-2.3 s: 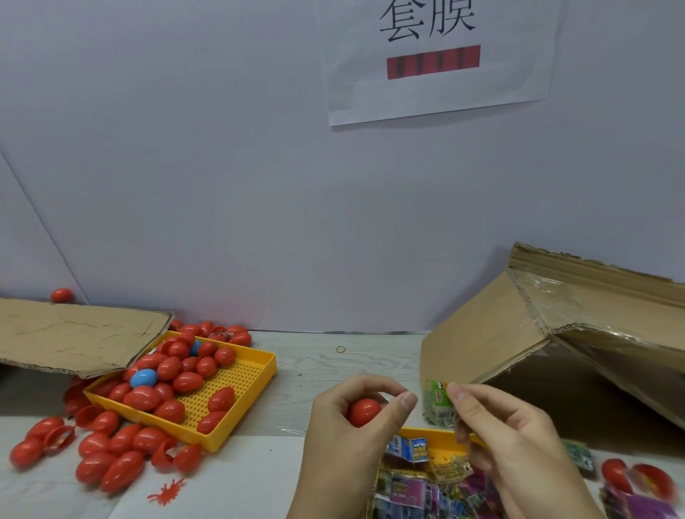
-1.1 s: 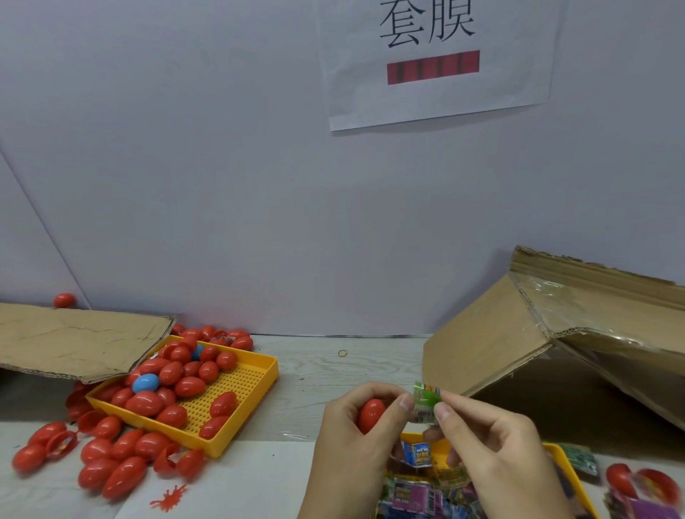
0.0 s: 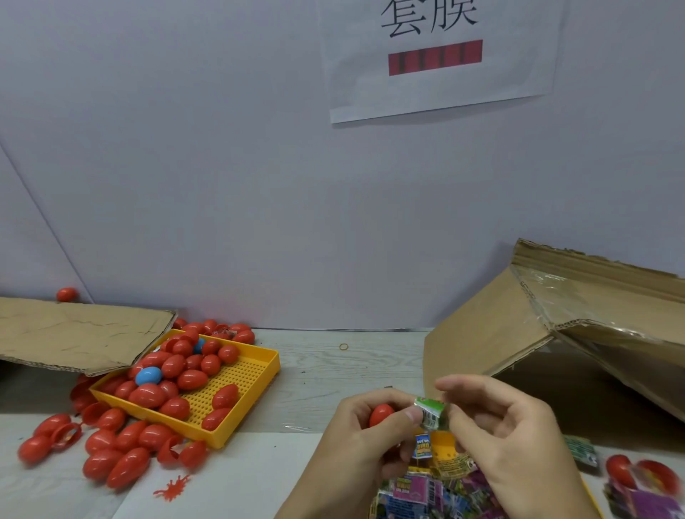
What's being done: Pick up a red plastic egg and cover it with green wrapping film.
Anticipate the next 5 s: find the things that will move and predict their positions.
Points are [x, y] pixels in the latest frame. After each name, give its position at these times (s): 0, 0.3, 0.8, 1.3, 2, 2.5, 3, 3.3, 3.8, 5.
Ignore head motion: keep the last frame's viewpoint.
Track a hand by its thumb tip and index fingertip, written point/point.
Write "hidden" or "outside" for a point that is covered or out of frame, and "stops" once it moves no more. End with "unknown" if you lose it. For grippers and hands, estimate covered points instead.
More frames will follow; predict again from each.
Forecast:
red plastic egg: [381, 416] [384, 420] [390, 426] [393, 424] [387, 419] [386, 416] [377, 408] [381, 410] [384, 412] [413, 402]
green wrapping film: [429, 413] [430, 432] [429, 423] [426, 430] [417, 430] [427, 431] [415, 423] [419, 425] [440, 408] [439, 391]
left hand: [435, 423]/[432, 425] [433, 419]/[434, 427] [455, 438]/[437, 436] [423, 433]/[432, 422] [421, 425]/[416, 395] [424, 417]/[424, 404] [410, 409]/[412, 399] [408, 415]/[415, 403] [421, 412]/[415, 399] [425, 404]/[421, 384]
right hand: [439, 419]/[428, 400] [432, 440]/[412, 383] [424, 449]/[418, 385] [434, 444]/[426, 380] [419, 439]/[420, 383] [434, 446]/[431, 371] [427, 433]/[416, 403] [425, 432]/[407, 414] [435, 403]/[432, 397] [432, 417]/[435, 390]

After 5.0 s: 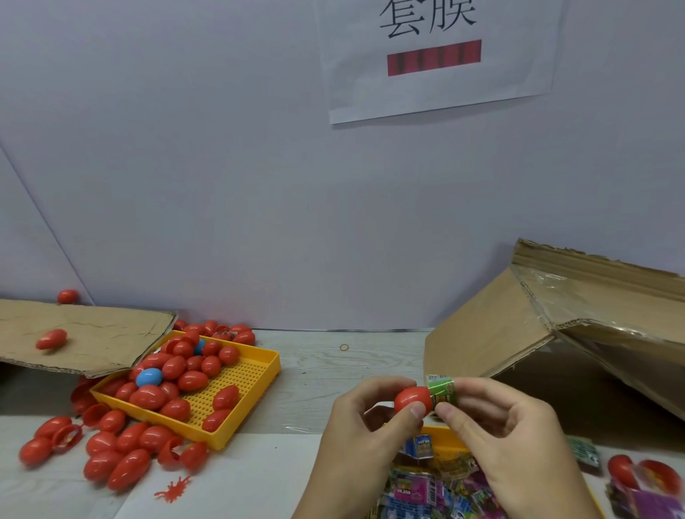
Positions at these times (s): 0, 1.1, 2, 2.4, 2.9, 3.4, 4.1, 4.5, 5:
green wrapping film: [440, 392] [427, 397] [425, 396] [433, 398] [439, 403] [437, 405] [436, 405] [440, 406] [424, 389]
left hand: [425, 404]/[422, 384] [423, 398]/[413, 382] [418, 399]/[415, 389] [435, 407]/[428, 388] [449, 431]/[430, 398] [449, 432]/[431, 395] [448, 431]/[431, 389] [451, 431]/[434, 392] [432, 409]/[424, 386]
right hand: [432, 417]/[436, 390] [428, 418]/[431, 403] [429, 416]/[431, 400] [432, 403]/[433, 403] [446, 403]/[436, 392] [439, 404]/[434, 382] [447, 409]/[435, 405] [444, 409]/[431, 386] [430, 416]/[423, 384]

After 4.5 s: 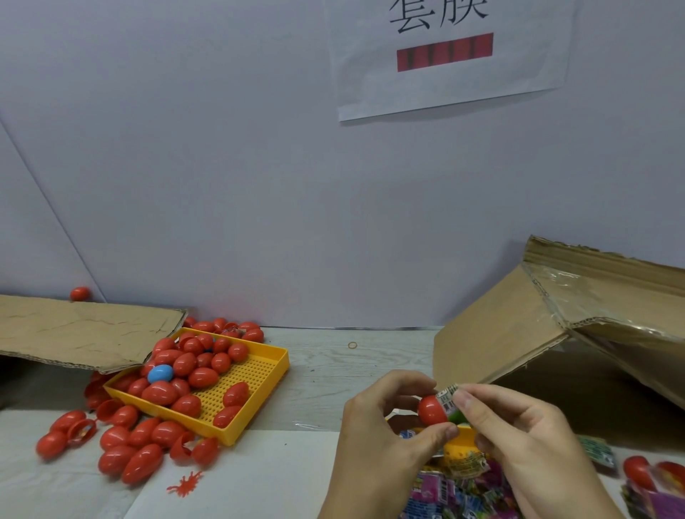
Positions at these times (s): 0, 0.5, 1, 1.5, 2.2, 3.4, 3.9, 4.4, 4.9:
red plastic egg: [435, 410] [421, 397] [438, 401] [420, 403] [438, 395] [407, 381] hidden hidden hidden
green wrapping film: [452, 405] [436, 387] [450, 394] [427, 394] [439, 395] [403, 386] hidden hidden hidden
red plastic egg: [236, 394] [236, 394] [236, 394] [236, 394] [236, 394] [236, 394] [236, 394] [236, 394] [276, 390]
left hand: [463, 430]/[445, 391] [443, 407]/[435, 384] [455, 416]/[449, 391] [444, 395]/[450, 389] [426, 382]/[446, 381] [421, 382]/[424, 391] unknown
right hand: [456, 407]/[442, 385] [441, 415]/[435, 382] [422, 456]/[435, 366] [421, 459]/[418, 370] [416, 452]/[426, 368] [423, 417]/[434, 344] unknown

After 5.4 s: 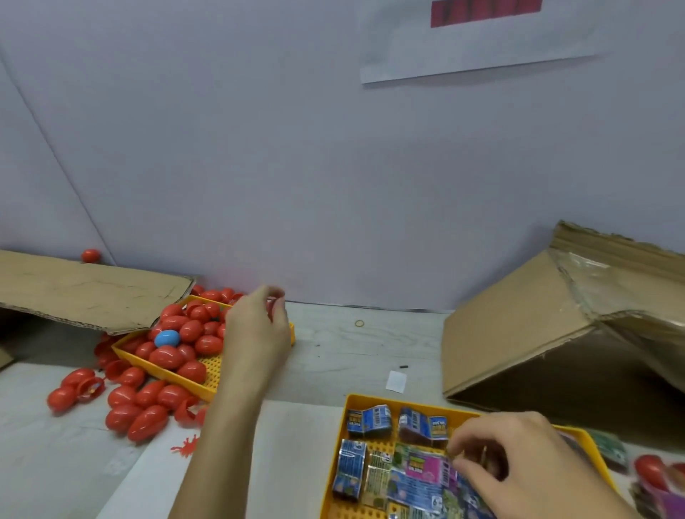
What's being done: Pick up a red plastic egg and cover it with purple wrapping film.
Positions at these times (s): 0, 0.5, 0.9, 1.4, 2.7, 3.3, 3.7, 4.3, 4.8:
red plastic egg: [336, 360] [395, 359] [364, 361] [358, 357] [405, 389] [406, 396] [397, 388] [419, 402] [406, 388]
purple wrapping film: [426, 468] [427, 475] [426, 467] [432, 458] [459, 388] [463, 400] [441, 381] [468, 381] [462, 382]
left hand: [277, 297]/[283, 292] [382, 336]/[409, 335] [366, 347]/[384, 337] [362, 342]/[379, 334] [465, 385]/[455, 394] [461, 383]/[462, 394] [439, 367]/[442, 371] [479, 394]/[484, 387] [453, 364]/[462, 386]
right hand: [435, 463]/[428, 448] [399, 486]/[407, 464] [402, 460]/[399, 444] [420, 449]/[423, 449] [470, 387]/[464, 391] [467, 390]/[458, 390] [464, 381]/[448, 389] [482, 384]/[462, 367] [477, 383]/[458, 367]

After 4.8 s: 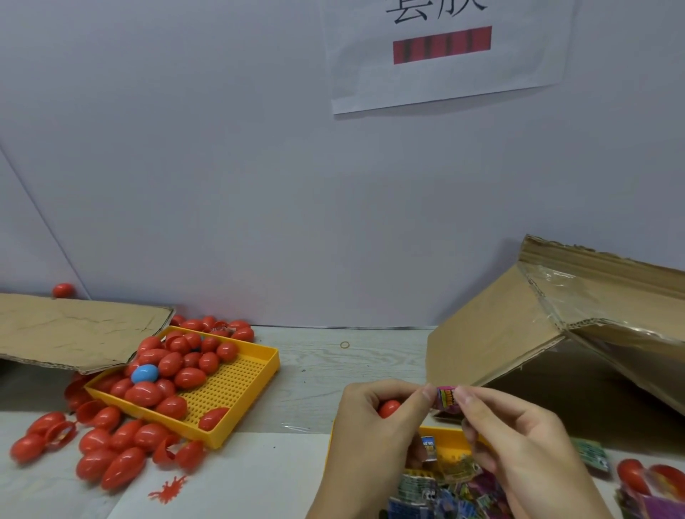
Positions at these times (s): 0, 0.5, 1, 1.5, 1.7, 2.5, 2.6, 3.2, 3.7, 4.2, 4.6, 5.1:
red plastic egg: [390, 410] [392, 411] [370, 398] [402, 386] [416, 389] [433, 399] [431, 401] [429, 399] [439, 403] [437, 406] [436, 406] [432, 400]
purple wrapping film: [445, 399] [444, 405] [460, 387] [463, 390] [467, 381] [452, 392] [445, 389] [454, 398] [461, 402] [455, 403] [454, 400] [453, 391]
left hand: [434, 383]/[444, 403] [437, 388]/[446, 397] [371, 370]/[382, 368] [423, 376]/[410, 373] [437, 396]/[428, 375] [421, 378]/[428, 390] [421, 378]/[431, 390] [453, 406]/[441, 387] [462, 412]/[445, 386] [464, 419]/[447, 393] [464, 418]/[453, 391] [453, 405]/[446, 385]
right hand: [458, 399]/[440, 385] [455, 400]/[437, 387] [468, 399]/[454, 396] [471, 399]/[455, 392] [477, 394]/[462, 391] [456, 397]/[450, 376] [454, 406]/[449, 378] [465, 403]/[450, 383] [465, 395]/[456, 383] [458, 400]/[449, 383] [454, 410]/[445, 390] [418, 442]/[444, 360]

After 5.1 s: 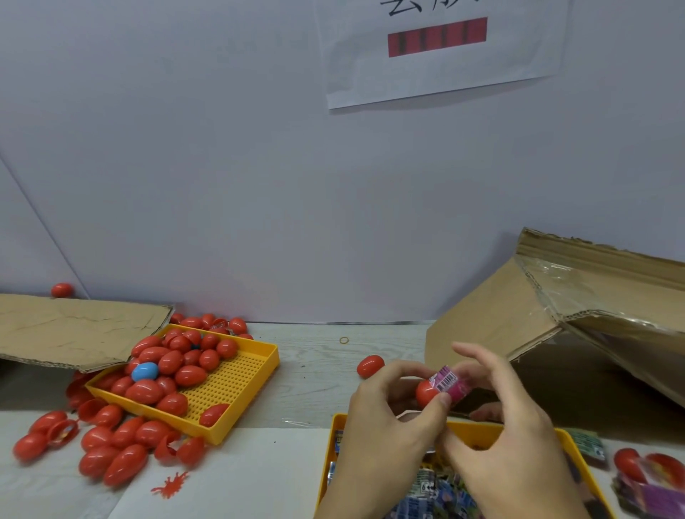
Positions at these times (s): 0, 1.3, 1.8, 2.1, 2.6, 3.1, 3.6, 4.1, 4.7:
red plastic egg: [430, 393] [434, 402] [434, 390] [441, 396] [446, 407] [442, 404] [430, 394] [426, 387] [437, 393]
left hand: [451, 397]/[444, 378] [432, 379]/[441, 382] [446, 385]/[433, 372] [447, 392]/[441, 378] [455, 406]/[450, 392] [452, 402]/[456, 383] [440, 381]/[439, 374] [434, 377]/[433, 368] [446, 386]/[442, 372]
right hand: [417, 435]/[441, 353] [430, 421]/[440, 357] [459, 405]/[462, 364] [471, 391]/[475, 357] [462, 396]/[468, 357] [458, 401]/[459, 361] [453, 408]/[459, 364] [429, 420]/[444, 367] [426, 428]/[441, 363]

